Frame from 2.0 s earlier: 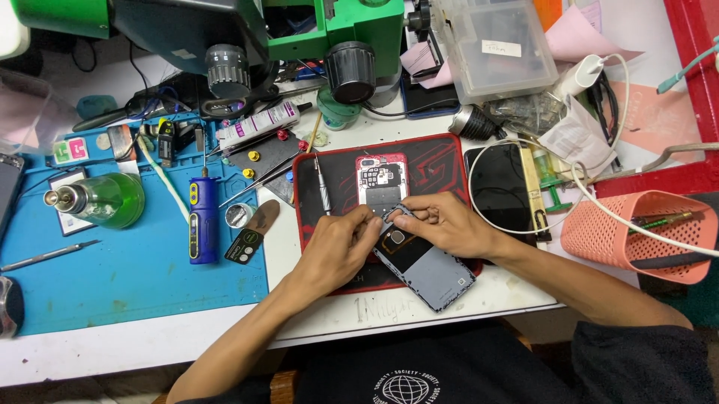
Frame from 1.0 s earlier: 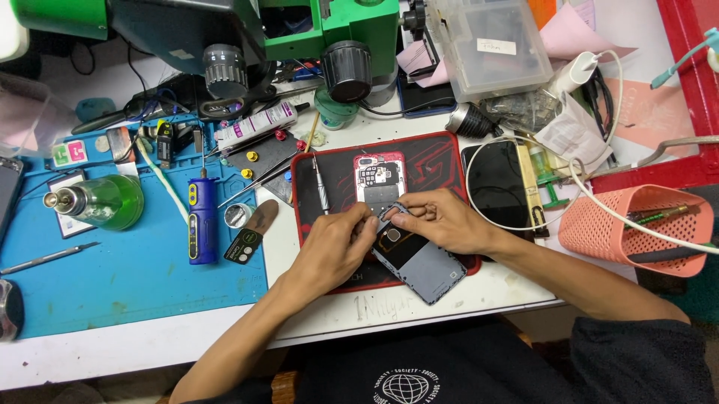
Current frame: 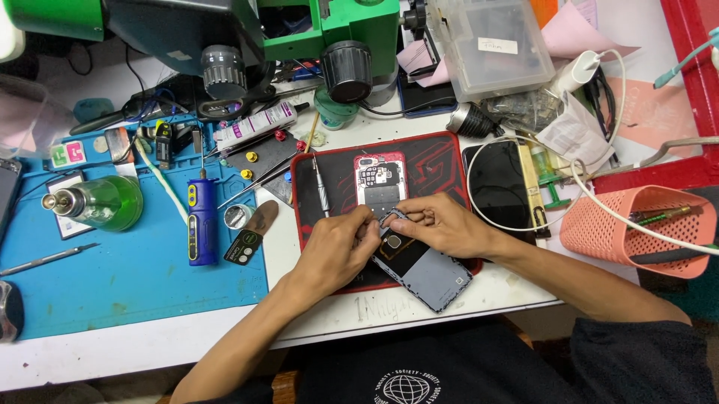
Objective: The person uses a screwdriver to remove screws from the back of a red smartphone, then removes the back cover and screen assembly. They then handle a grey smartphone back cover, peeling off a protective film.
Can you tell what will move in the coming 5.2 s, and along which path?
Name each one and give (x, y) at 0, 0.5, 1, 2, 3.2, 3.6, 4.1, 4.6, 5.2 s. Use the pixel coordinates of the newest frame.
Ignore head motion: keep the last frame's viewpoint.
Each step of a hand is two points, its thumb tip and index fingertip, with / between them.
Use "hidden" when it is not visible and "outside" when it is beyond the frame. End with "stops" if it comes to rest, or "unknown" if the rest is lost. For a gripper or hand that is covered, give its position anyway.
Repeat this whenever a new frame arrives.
grey smartphone back cover: (415, 260) (416, 263) (416, 265) (415, 267) (414, 254) (410, 236) (408, 239) (414, 234) (412, 233)
left hand: (377, 226)/(372, 236) (378, 226)/(373, 237) (379, 224)/(372, 239) (379, 225)/(375, 237) (376, 212)/(370, 232) (363, 202)/(367, 203) (362, 207)/(369, 199) (360, 210)/(372, 204) (359, 213)/(373, 195)
right hand: (388, 219)/(387, 233) (392, 223)/(390, 235) (393, 227)/(392, 237) (389, 231)/(405, 244) (390, 222)/(394, 233) (384, 202)/(386, 215) (386, 206)/(379, 215) (389, 204)/(382, 210) (389, 200)/(385, 210)

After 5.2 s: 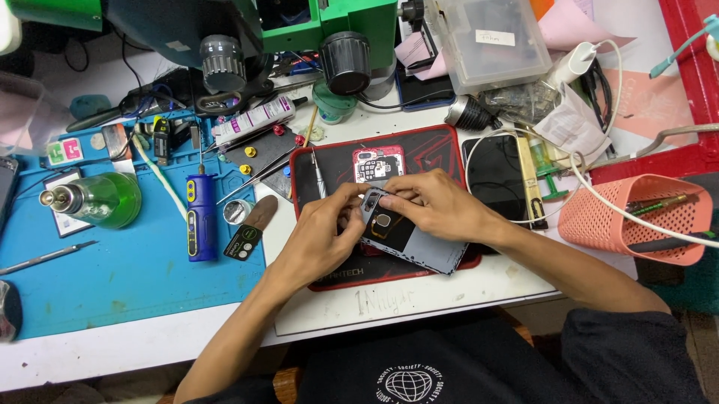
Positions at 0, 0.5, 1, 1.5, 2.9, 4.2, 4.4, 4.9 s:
grey smartphone back cover: (410, 231) (411, 231) (408, 233) (410, 235) (412, 235) (387, 241) (380, 240) (378, 239)
right hand: (386, 199)/(383, 209) (385, 198)/(385, 209) (380, 198)/(379, 210) (381, 201)/(382, 213) (386, 202)/(383, 212) (389, 193)/(380, 187) (393, 191)/(383, 185) (388, 194)/(380, 192)

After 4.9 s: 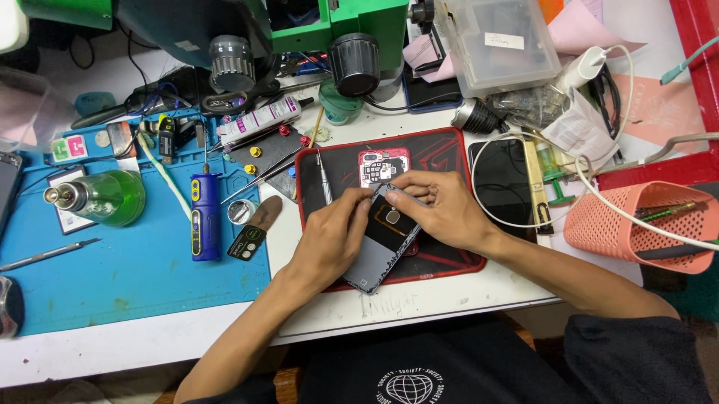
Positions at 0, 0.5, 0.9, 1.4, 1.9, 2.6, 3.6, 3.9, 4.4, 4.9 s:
grey smartphone back cover: (380, 239) (371, 249) (377, 247) (385, 248) (389, 247) (380, 261) (391, 262) (377, 250) (397, 239) (396, 247)
left hand: (365, 200)/(373, 198) (367, 202)/(362, 215) (371, 203)/(369, 211) (370, 209)/(371, 212) (370, 210)/(373, 210) (371, 206)/(367, 223) (374, 215)/(379, 211) (354, 198)/(360, 202) (362, 204)/(368, 197) (361, 198)/(366, 207)
right hand: (390, 195)/(382, 192) (385, 204)/(374, 202) (387, 202)/(379, 197) (390, 202)/(381, 200) (391, 204)/(383, 202) (386, 212)/(378, 212) (384, 215)/(380, 218) (389, 208)/(381, 203) (392, 194)/(379, 184) (392, 199)/(379, 191)

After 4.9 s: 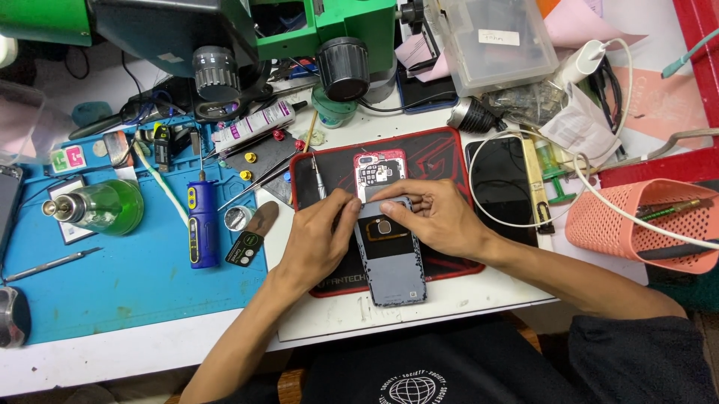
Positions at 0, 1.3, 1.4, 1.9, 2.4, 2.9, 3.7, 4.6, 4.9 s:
grey smartphone back cover: (390, 251) (391, 252) (390, 260) (393, 263) (396, 258) (396, 259) (386, 249) (382, 248) (388, 191)
left hand: (353, 202)/(359, 211) (355, 210)/(359, 215) (359, 214)/(357, 224) (358, 216)/(353, 227) (362, 209)/(359, 227) (364, 211)/(355, 228) (353, 191)/(358, 206) (353, 189)/(353, 204) (362, 200)/(355, 189)
right hand: (383, 203)/(371, 195) (383, 205)/(372, 198) (381, 213)/(372, 205) (381, 215)/(372, 208) (381, 210)/(371, 204) (381, 212)/(372, 204) (375, 202)/(370, 194) (376, 202)/(369, 193) (423, 153)/(418, 140)

